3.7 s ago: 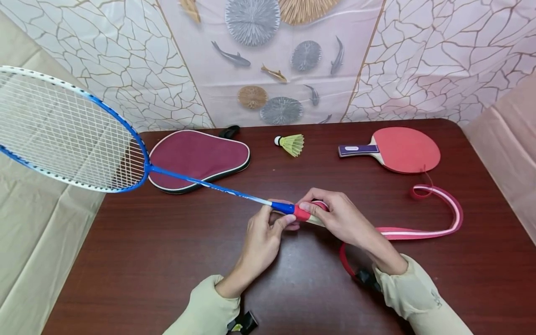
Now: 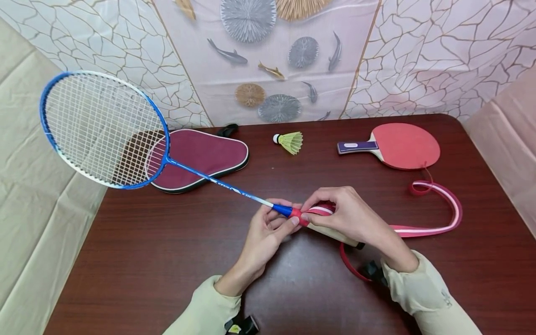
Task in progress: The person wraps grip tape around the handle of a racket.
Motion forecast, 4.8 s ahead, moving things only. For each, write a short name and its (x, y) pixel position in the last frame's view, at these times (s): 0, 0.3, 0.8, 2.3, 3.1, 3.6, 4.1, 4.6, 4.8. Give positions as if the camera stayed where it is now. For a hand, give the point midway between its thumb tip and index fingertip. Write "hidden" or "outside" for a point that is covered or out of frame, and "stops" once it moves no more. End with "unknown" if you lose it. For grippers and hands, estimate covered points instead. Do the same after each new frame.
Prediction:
blue and white badminton racket: (178, 164) (177, 161) (180, 163) (172, 160) (172, 163) (165, 168) (170, 169) (162, 172) (166, 168)

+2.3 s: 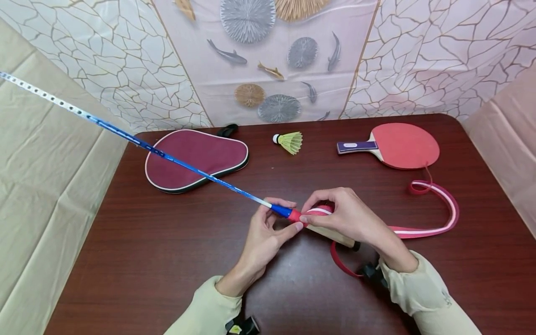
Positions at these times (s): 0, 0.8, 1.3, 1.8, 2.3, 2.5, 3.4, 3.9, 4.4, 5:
blue and white badminton racket: (172, 160) (172, 163) (165, 168) (170, 169) (162, 172) (166, 168) (165, 170) (162, 169) (167, 164) (166, 181)

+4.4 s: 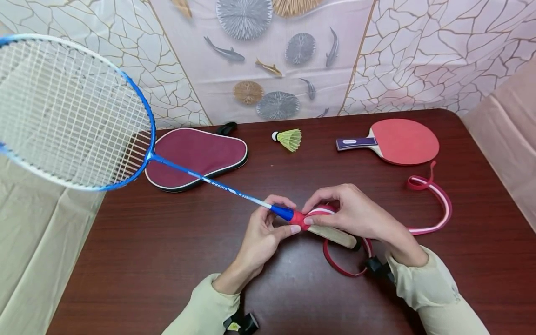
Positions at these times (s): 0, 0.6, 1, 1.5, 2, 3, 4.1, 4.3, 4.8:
blue and white badminton racket: (165, 162) (164, 179) (154, 193) (163, 173) (161, 177) (163, 169) (154, 180) (153, 179) (162, 167)

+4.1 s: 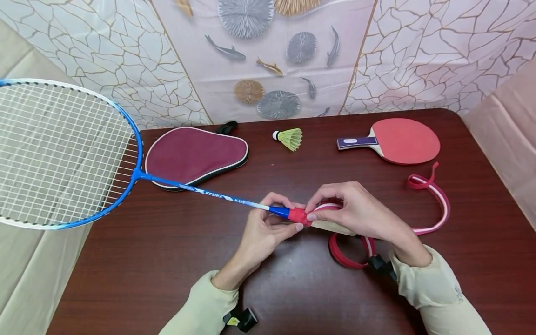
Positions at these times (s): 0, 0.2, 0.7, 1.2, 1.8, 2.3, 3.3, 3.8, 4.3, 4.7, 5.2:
blue and white badminton racket: (155, 179) (154, 178) (163, 166) (164, 159) (169, 150) (163, 155) (162, 164) (160, 164) (152, 175) (146, 179) (148, 173)

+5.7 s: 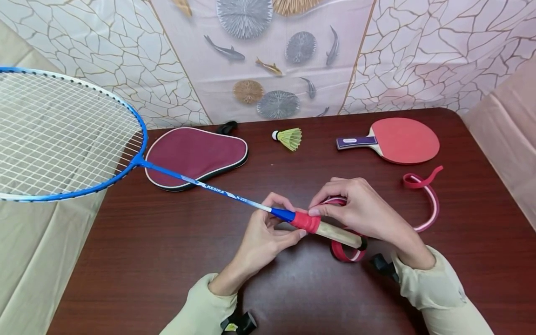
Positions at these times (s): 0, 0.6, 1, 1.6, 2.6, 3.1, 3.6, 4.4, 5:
blue and white badminton racket: (156, 167) (172, 166) (166, 167) (155, 169) (161, 169) (159, 170) (161, 171) (159, 177) (157, 170)
right hand: (316, 210) (313, 210) (319, 207) (311, 211) (309, 215) (307, 221) (311, 221) stops

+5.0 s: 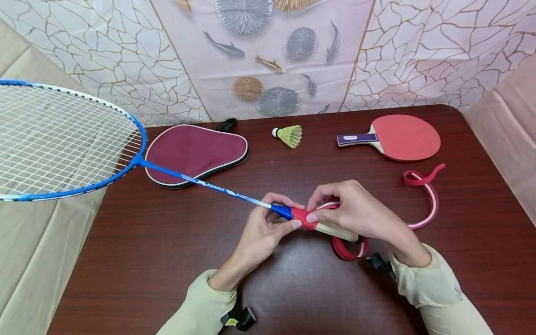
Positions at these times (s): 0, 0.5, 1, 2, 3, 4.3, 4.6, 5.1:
blue and white badminton racket: (157, 167) (155, 162) (148, 169) (150, 168) (173, 159) (167, 150) stops

